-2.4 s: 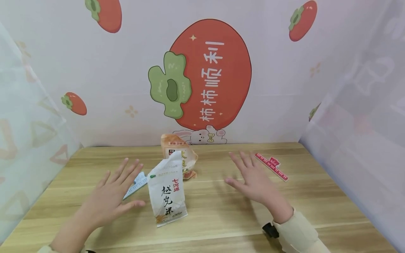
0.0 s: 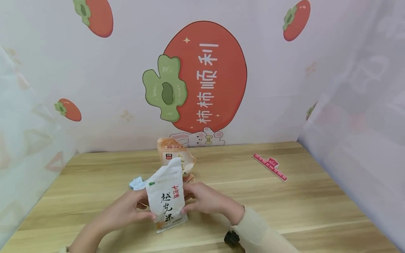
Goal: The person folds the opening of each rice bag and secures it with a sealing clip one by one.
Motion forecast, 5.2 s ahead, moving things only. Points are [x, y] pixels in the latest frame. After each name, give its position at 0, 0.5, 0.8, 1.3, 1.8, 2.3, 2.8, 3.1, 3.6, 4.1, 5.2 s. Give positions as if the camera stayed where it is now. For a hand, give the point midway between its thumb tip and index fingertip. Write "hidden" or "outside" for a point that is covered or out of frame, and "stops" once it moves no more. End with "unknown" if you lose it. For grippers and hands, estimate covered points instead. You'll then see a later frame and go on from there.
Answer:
white rice bag: [166, 197] [179, 197] [188, 197] [201, 201] [208, 206] stops
left hand: [159, 208] [171, 208] [180, 207] [191, 210] [199, 215] [195, 201] [193, 191] [193, 191] [194, 191] [192, 191] [197, 185]
right hand: [177, 206] [187, 205] [196, 206] [208, 210] [215, 214] [215, 202] [208, 176] [204, 179] [204, 182] stops

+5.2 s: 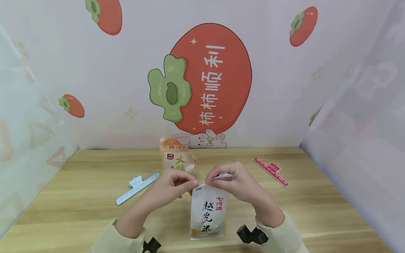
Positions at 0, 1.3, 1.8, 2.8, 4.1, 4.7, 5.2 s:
left hand: [198, 187] [204, 192] [204, 191] [211, 188] [201, 200] [197, 199] [205, 201]

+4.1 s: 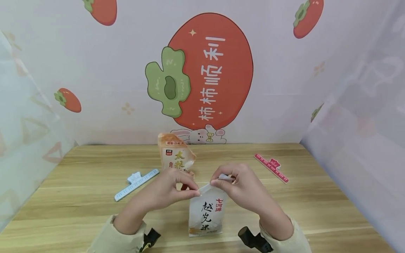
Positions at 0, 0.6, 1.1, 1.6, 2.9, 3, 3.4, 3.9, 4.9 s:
left hand: [200, 198] [196, 197] [203, 199] [198, 200] [195, 199] [193, 199] [195, 200] [168, 186] [140, 174]
right hand: [211, 187] [208, 187] [207, 189] [206, 192] [208, 191] [207, 192] [208, 193] stops

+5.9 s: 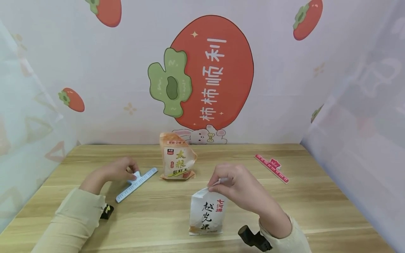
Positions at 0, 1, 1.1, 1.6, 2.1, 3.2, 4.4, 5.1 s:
light blue sealing clip: [137, 183] [128, 189] [127, 189] [133, 186] [149, 191] [165, 192] [170, 198] [175, 198]
left hand: [135, 178] [130, 180] [131, 179] [136, 177] [149, 181] [170, 191] [175, 199] [179, 202]

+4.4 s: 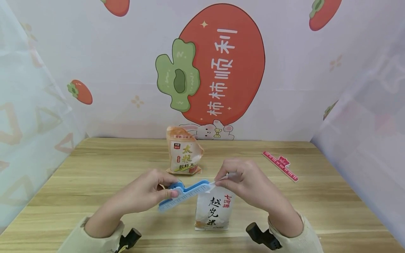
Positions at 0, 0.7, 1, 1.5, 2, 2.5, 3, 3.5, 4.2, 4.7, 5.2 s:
light blue sealing clip: [184, 195] [189, 195] [191, 195] [192, 195] [193, 195] [194, 194] [198, 193] [201, 192] [207, 190] [216, 187] [219, 185]
left hand: [181, 195] [185, 198] [187, 197] [189, 196] [190, 196] [191, 196] [194, 193] [197, 192] [203, 187] [211, 185] [215, 183]
right hand: [217, 186] [216, 186] [215, 187] [216, 187] [218, 181] [229, 188] [228, 189] stops

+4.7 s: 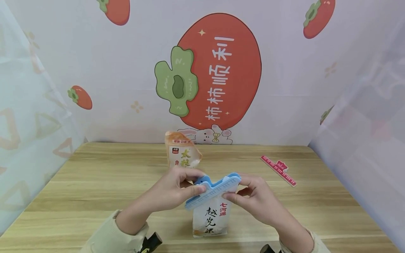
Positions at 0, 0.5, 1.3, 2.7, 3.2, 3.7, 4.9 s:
white rice bag: [211, 209] [211, 209] [212, 208] [213, 206] [217, 202] [223, 195] [232, 171]
light blue sealing clip: [213, 190] [216, 189] [217, 185] [216, 181] [220, 178] [227, 172] [236, 150]
left hand: [208, 189] [212, 187] [207, 189] [201, 215] [205, 210] [211, 202] [220, 178]
right hand: [222, 194] [223, 193] [224, 194] [220, 213] [224, 211] [230, 203] [239, 177]

